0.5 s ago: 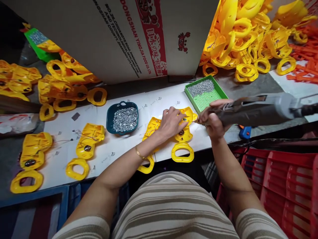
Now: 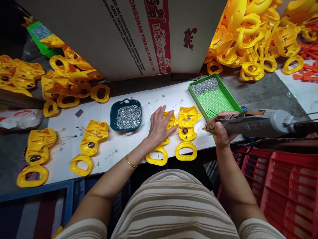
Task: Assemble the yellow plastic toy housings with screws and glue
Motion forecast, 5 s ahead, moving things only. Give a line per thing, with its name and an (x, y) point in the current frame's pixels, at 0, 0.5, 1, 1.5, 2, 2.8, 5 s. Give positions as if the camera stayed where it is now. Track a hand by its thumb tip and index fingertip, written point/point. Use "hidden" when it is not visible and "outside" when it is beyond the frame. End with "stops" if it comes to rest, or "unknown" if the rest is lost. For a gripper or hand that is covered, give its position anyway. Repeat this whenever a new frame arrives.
gray electric screwdriver: (258, 124) (272, 150) (268, 152) (251, 159) (242, 155) (245, 153) (219, 139)
left hand: (176, 128)/(174, 112) (136, 119)/(133, 113) (143, 124)/(143, 123) (182, 153)/(182, 151) (182, 154)/(184, 151) (186, 155)/(187, 153) (134, 118)/(135, 115)
right hand: (216, 123)/(220, 116) (228, 143)/(234, 134) (222, 146)/(227, 137) (220, 161)/(217, 148) (215, 158)/(213, 148) (216, 159)/(211, 147) (222, 144)/(219, 130)

